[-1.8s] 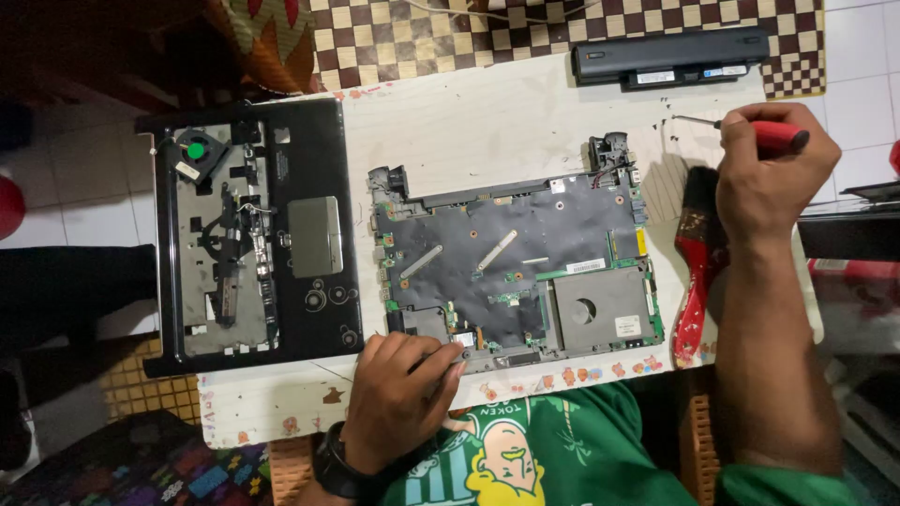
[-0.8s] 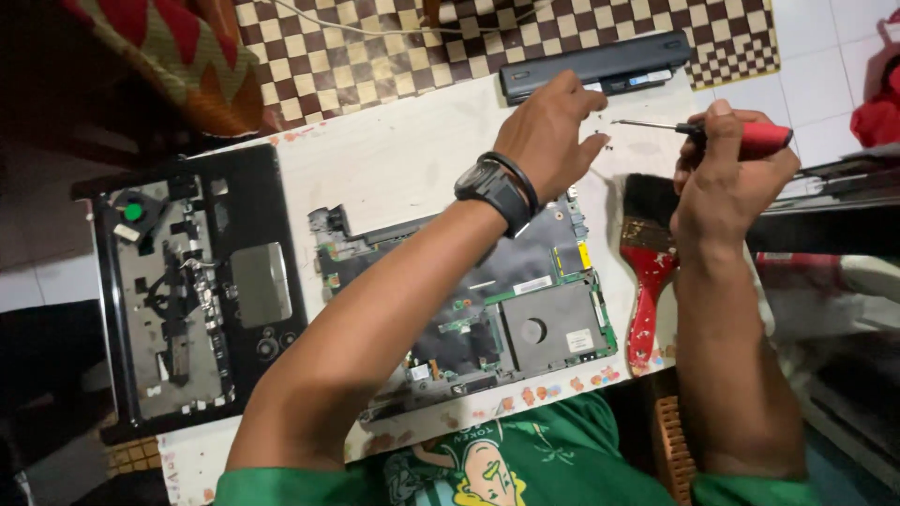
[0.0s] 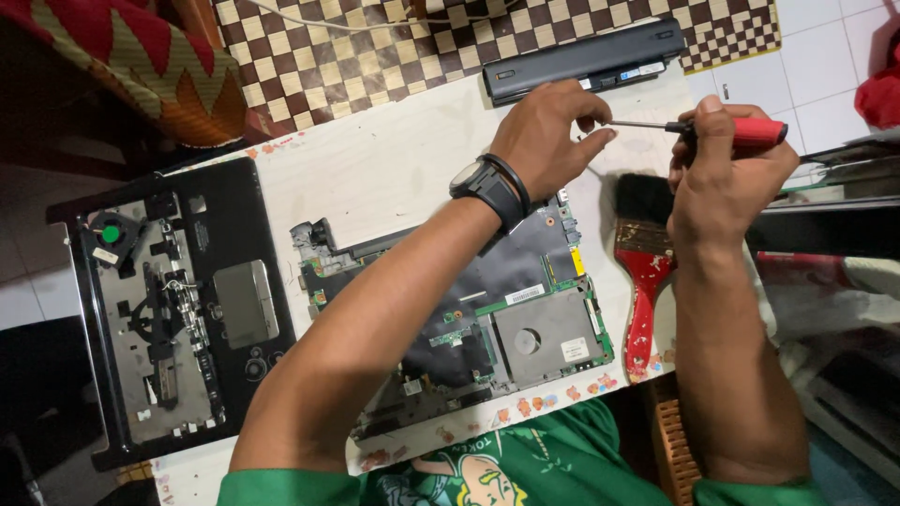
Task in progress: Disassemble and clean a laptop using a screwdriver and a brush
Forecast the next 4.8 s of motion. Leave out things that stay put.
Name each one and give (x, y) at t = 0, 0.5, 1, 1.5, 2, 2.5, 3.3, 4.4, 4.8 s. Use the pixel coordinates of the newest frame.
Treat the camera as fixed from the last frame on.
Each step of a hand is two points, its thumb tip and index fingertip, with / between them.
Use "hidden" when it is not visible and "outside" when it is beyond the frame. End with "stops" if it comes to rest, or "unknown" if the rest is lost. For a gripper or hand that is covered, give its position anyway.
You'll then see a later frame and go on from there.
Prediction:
red-handled screwdriver: (735, 131) (740, 131) (729, 135) (686, 259) (590, 371) outside outside (472, 452) (438, 432)
tiny dark screw: (609, 120) (612, 120) (605, 124) (535, 233) (450, 366) (444, 401) (433, 469) hidden hidden
left hand: (612, 131)/(605, 124) (592, 143)/(581, 147) (570, 152)/(560, 123) (447, 267)/(439, 231) (432, 416)/(428, 371) (387, 437)/(401, 424) (423, 463)/(448, 455) (380, 438)/(378, 421) (384, 441)/(385, 412)
right hand: (713, 99)/(701, 125) (718, 98)/(710, 124) (702, 101)/(698, 126) (623, 229)/(626, 231) (548, 354)/(544, 347) outside/(564, 472) outside (435, 451)/(439, 432) (402, 436)/(411, 420)

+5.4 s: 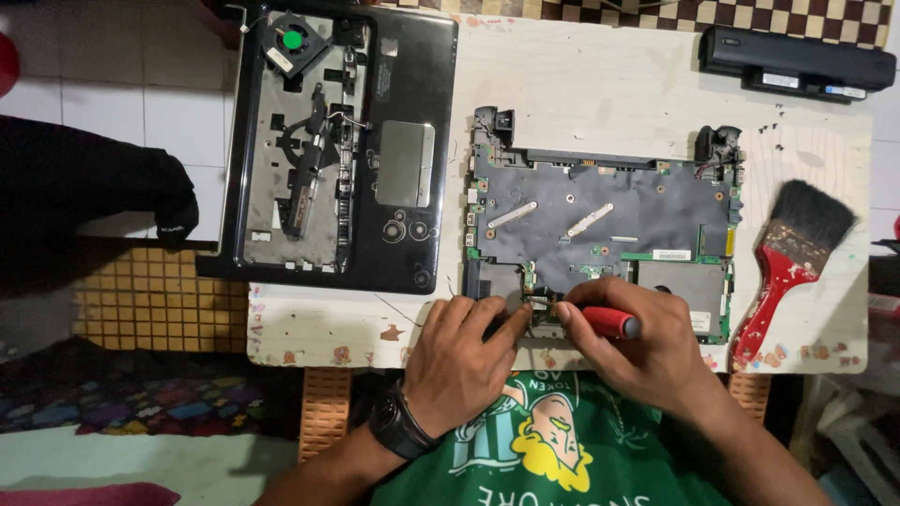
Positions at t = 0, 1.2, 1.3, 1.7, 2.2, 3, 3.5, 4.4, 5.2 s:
red-handled screwdriver: (600, 319) (569, 311) (568, 312) (564, 312) (558, 312) (556, 311) (555, 313) hidden (553, 319)
left hand: (510, 338)/(529, 303) (541, 301)/(533, 294) (546, 305)/(540, 304) (530, 313)/(548, 288) (541, 318)/(548, 293) (553, 331)/(557, 287) (542, 333)/(556, 287) (544, 325)/(561, 277) (546, 333)/(558, 276)
right hand: (560, 314)/(568, 309) (539, 321)/(554, 309) (537, 323)/(551, 307) (564, 319)/(555, 296) (567, 328)/(544, 284) (550, 334)/(552, 320) (550, 339)/(559, 324) (555, 336)/(552, 322) (542, 335)/(560, 322)

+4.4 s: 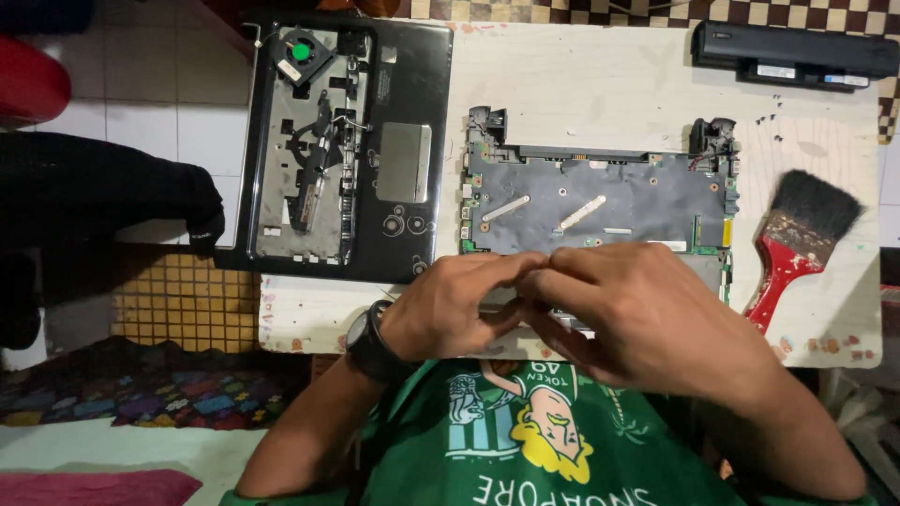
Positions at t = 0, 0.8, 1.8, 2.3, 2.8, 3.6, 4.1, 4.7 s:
left hand: (530, 309)/(545, 261) (532, 316)/(542, 261) (529, 313)/(510, 290) (532, 301)/(512, 289) (527, 297)/(523, 283) (524, 301)/(513, 289) stops
right hand: (534, 315)/(532, 301) (520, 313)/(539, 302) (532, 319)/(517, 289) (537, 312)/(523, 289) (524, 315)/(551, 298) (525, 325)/(553, 309) (521, 330)/(537, 305) (531, 328)/(519, 294)

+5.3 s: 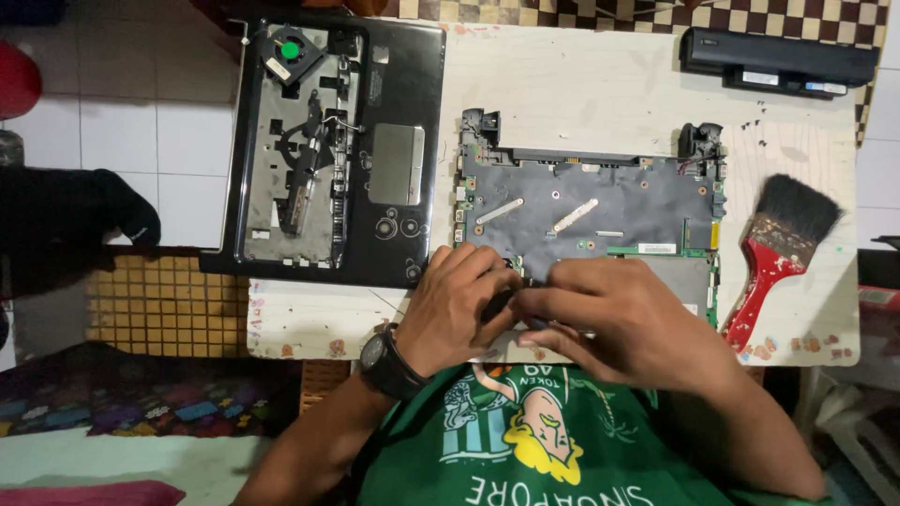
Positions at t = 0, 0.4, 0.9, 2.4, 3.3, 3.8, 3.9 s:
red-handled screwdriver: (532, 320) (752, 339) hidden hidden (541, 297) (550, 287) (547, 285)
left hand: (525, 303)/(515, 287) (518, 312)/(509, 287) (509, 292)/(503, 272) (494, 282)/(512, 273) stops
right hand: (524, 341)/(518, 311) (750, 350)/(736, 320) (561, 301)/(555, 284) (544, 306)/(530, 275) (528, 294)/(523, 275) (532, 284)/(526, 273) (528, 281)/(525, 272)

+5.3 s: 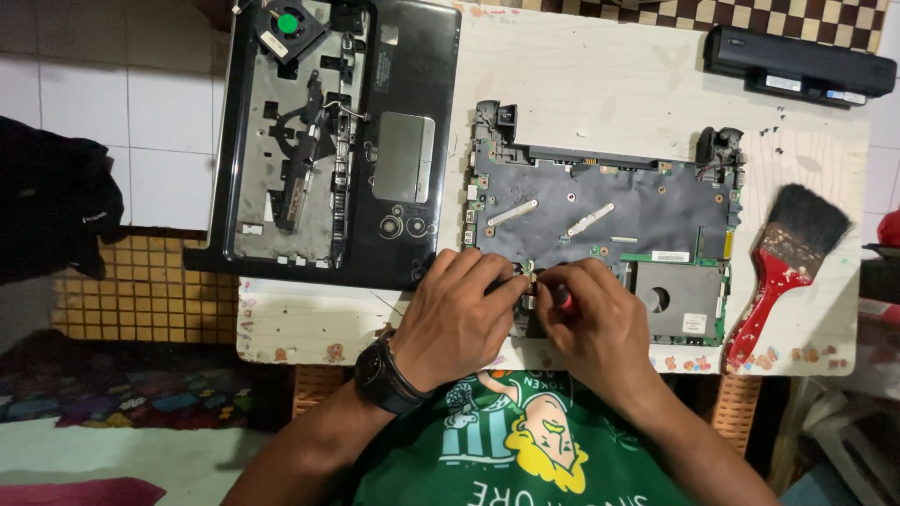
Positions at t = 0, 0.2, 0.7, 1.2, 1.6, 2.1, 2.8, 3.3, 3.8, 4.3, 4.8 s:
red-handled screwdriver: (561, 297) (567, 291) (569, 289) (567, 293) (587, 293) (676, 347) (618, 327) (605, 332) (635, 300) (613, 281) (603, 283)
right hand: (540, 287)/(540, 281) (540, 287)/(542, 282) (538, 286)/(541, 280) (539, 288)/(541, 281) (550, 290)/(556, 286) (635, 336)/(645, 374) (579, 318)/(589, 354) (566, 319)/(583, 357) (593, 289)/(610, 324) (566, 274)/(596, 308) (555, 278)/(574, 311)

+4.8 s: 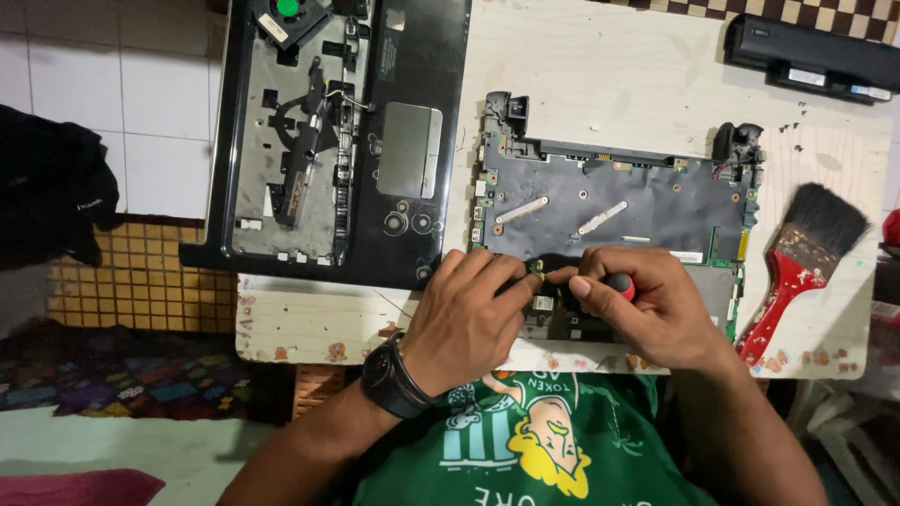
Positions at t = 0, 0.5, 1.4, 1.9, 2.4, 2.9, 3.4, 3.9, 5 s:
red-handled screwdriver: (619, 287) (625, 288) (621, 284) (619, 281) (610, 288) (647, 314) (621, 326) (611, 327) (620, 290)
left hand: (521, 296)/(532, 290) (520, 296)/(536, 286) (520, 300)/(534, 287) (519, 301)/(535, 290) (517, 302)/(535, 289) (516, 306)/(538, 281) (506, 306)/(537, 277) (503, 312)/(536, 283) (518, 308)/(537, 281)
right hand: (569, 281)/(587, 314) (585, 285)/(605, 319) (580, 285)/(601, 316) (577, 286)/(596, 314) (564, 294)/(582, 319) (596, 307)/(626, 344) (578, 312)/(598, 350) (570, 312)/(583, 348) (575, 284)/(613, 311)

